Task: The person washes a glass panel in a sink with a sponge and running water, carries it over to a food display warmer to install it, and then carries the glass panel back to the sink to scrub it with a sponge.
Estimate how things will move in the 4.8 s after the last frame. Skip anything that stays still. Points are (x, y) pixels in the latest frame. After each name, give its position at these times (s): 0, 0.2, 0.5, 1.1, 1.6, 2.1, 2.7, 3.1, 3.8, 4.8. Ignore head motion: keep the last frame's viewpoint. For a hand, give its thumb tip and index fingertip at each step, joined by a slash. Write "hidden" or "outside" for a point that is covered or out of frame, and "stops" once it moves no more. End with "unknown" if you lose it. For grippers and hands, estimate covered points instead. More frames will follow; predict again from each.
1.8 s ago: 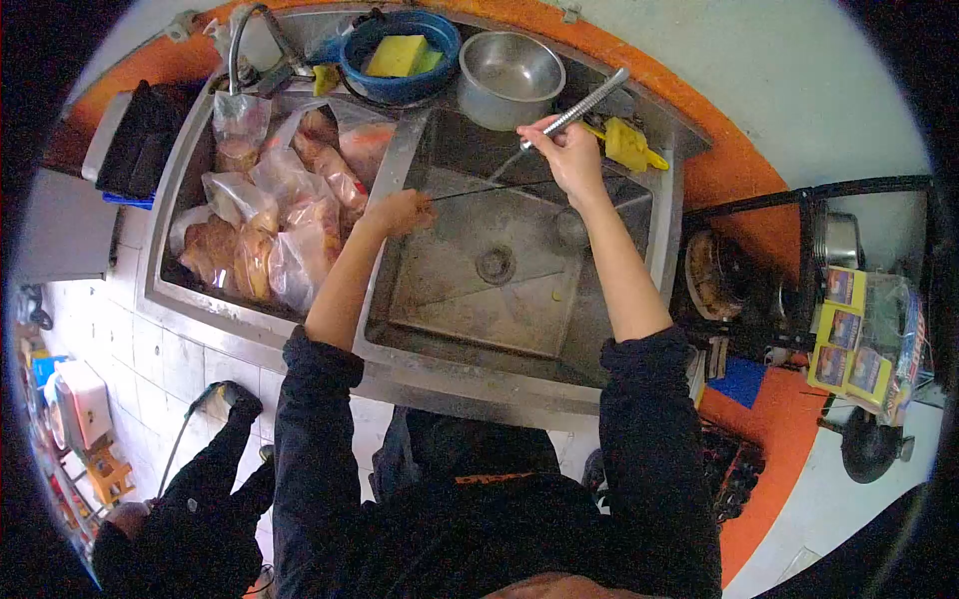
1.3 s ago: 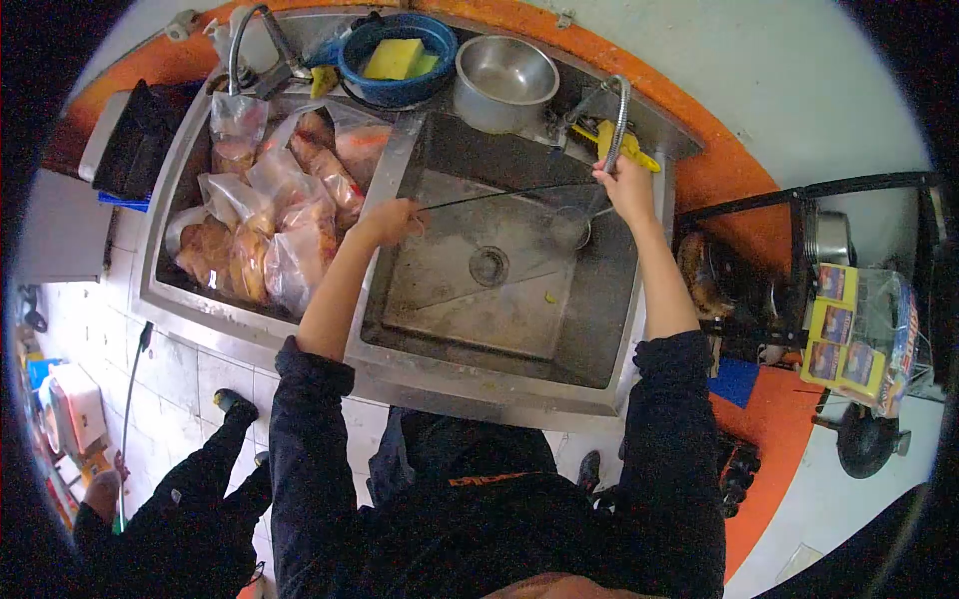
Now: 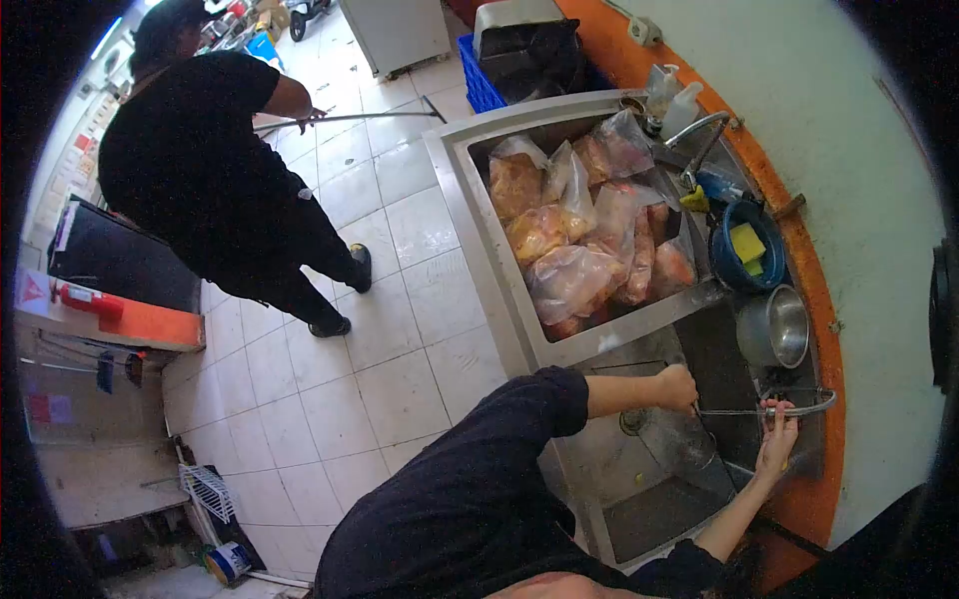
left hand: (689, 419)/(677, 399) (685, 422)/(677, 408) (678, 431)/(674, 415) (674, 438)/(672, 421) (680, 422)/(676, 412) (684, 425)/(679, 408) (682, 420)/(678, 409) (683, 425)/(678, 409) (683, 432)/(676, 411) (697, 429)/(691, 421)
right hand: (783, 402)/(779, 402) (780, 399)/(777, 399) (774, 418)/(772, 416) (686, 404)/(679, 417) (690, 407)/(684, 414) (703, 422)/(700, 430) (713, 416)/(709, 431) (711, 412)/(714, 407) (740, 404)/(735, 419) (724, 440)/(720, 446)

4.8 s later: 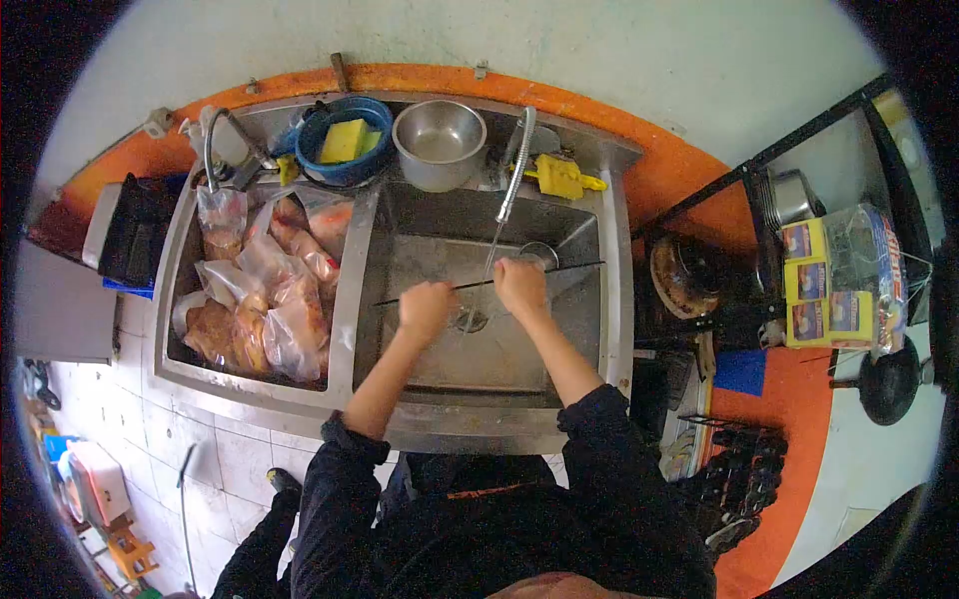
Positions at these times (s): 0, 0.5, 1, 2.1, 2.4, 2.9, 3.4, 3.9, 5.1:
wet clear glass panel: (487, 304) (490, 303) (483, 308) (385, 330) (289, 352) (103, 463) hidden (59, 449) hidden
left hand: (459, 295)/(450, 296) (408, 309)/(401, 302) (404, 325)/(399, 319) (234, 391)/(216, 391) (165, 487)/(173, 482) (136, 545)/(137, 537) unknown
right hand: (492, 267)/(499, 271) (517, 268)/(534, 279) (585, 285)/(577, 277) (577, 280)/(553, 261) (550, 261)/(504, 281) (64, 273)/(112, 273) unknown

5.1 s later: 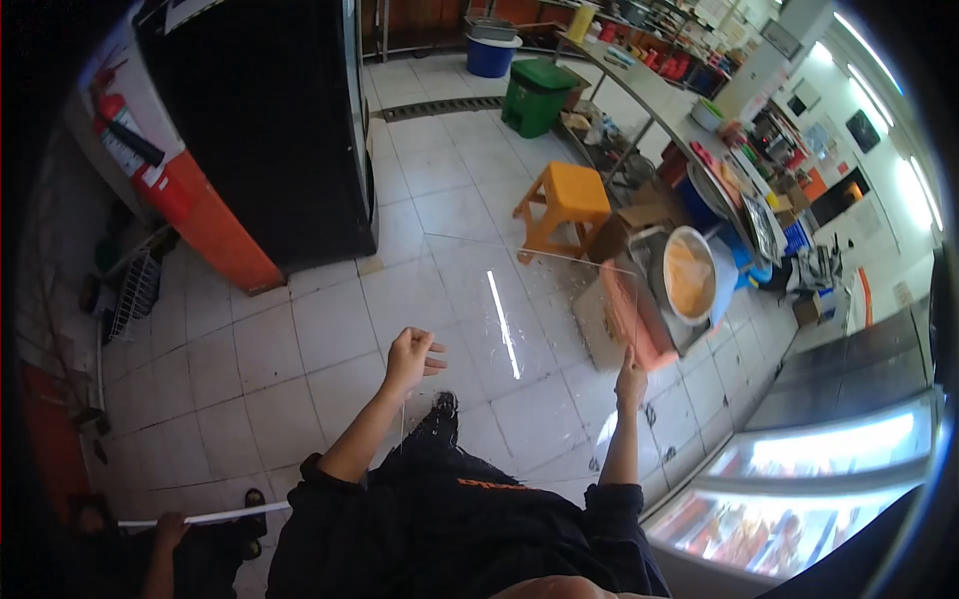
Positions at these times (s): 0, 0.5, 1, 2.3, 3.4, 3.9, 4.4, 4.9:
wet clear glass panel: (524, 337) (547, 125) (495, 32) outside (622, 22) (649, 27) (666, 32) (669, 25)
left hand: (430, 335)/(429, 341) (495, 97)/(494, 103) (465, 26)/(465, 30) outside (608, 12)/(608, 13) (637, 17)/(636, 18) (656, 23)/(656, 24) (660, 19)/(661, 21)
right hand: (630, 350)/(622, 377) (611, 133)/(610, 156) (536, 34)/(540, 47) (565, 8)/(562, 14) (640, 33)/(638, 37) (664, 39)/(661, 41) (679, 44)/(677, 46) (682, 34)/(680, 35)

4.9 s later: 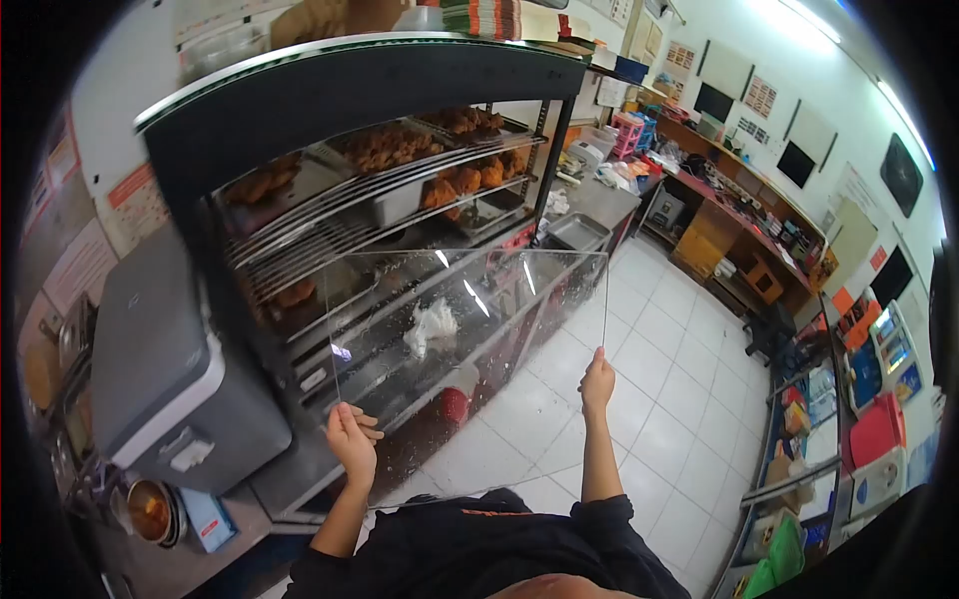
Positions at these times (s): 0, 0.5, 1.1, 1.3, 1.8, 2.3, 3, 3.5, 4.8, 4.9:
wet clear glass panel: (468, 359) (486, 212) (484, 180) (480, 176) (480, 174) (471, 179) (465, 180) (466, 182) (443, 168) (443, 168)
left hand: (342, 407)/(361, 417) (417, 253)/(427, 262) (433, 221)/(438, 230) (431, 216)/(436, 225) (429, 210)/(434, 220) (423, 202)/(428, 209) (414, 195)/(418, 204) (416, 197)/(418, 207) (481, 414)/(463, 413) (502, 488)/(485, 498)
right hand: (601, 350)/(586, 376) (569, 184)/(563, 201) (554, 154)/(549, 168) (552, 151)/(547, 166) (552, 149)/(545, 165) (547, 145)/(539, 155) (542, 143)/(533, 156) (540, 147)/(532, 160) (469, 336)/(465, 335) (448, 398)/(443, 398)

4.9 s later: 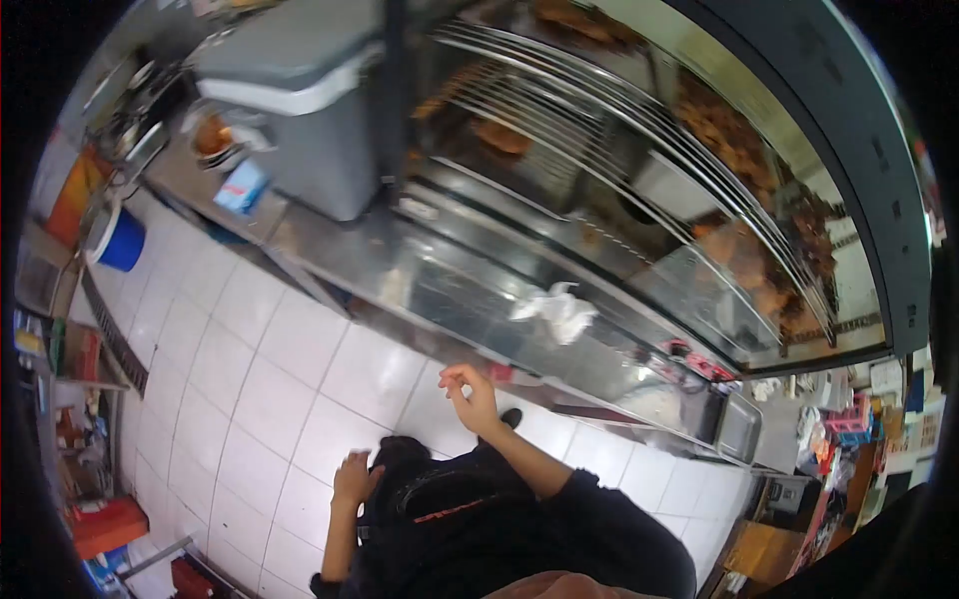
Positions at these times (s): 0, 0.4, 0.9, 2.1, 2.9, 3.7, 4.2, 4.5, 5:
left hand: (383, 469)/(369, 453) (243, 464)/(236, 459) (282, 583)/(294, 586) outside unknown
right hand: (453, 381)/(450, 375) (423, 390)/(431, 387) (158, 341)/(162, 343) unknown

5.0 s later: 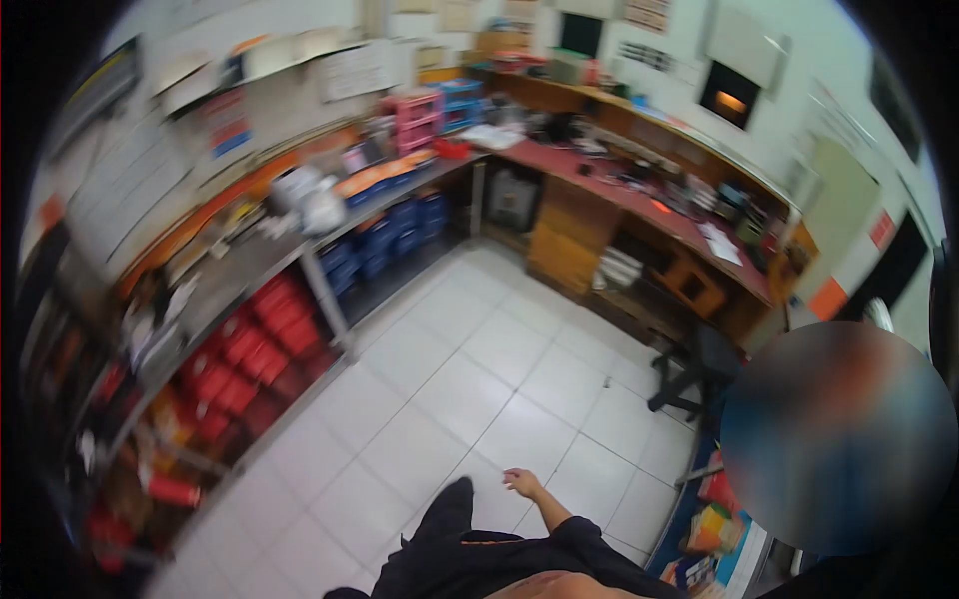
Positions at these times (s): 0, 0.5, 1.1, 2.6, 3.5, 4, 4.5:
left hand: (352, 575)/(344, 578) (563, 268)/(562, 267) (643, 227)/(650, 259) unknown
right hand: (507, 479)/(506, 478) (608, 436)/(605, 443) (535, 469)/(530, 472) unknown

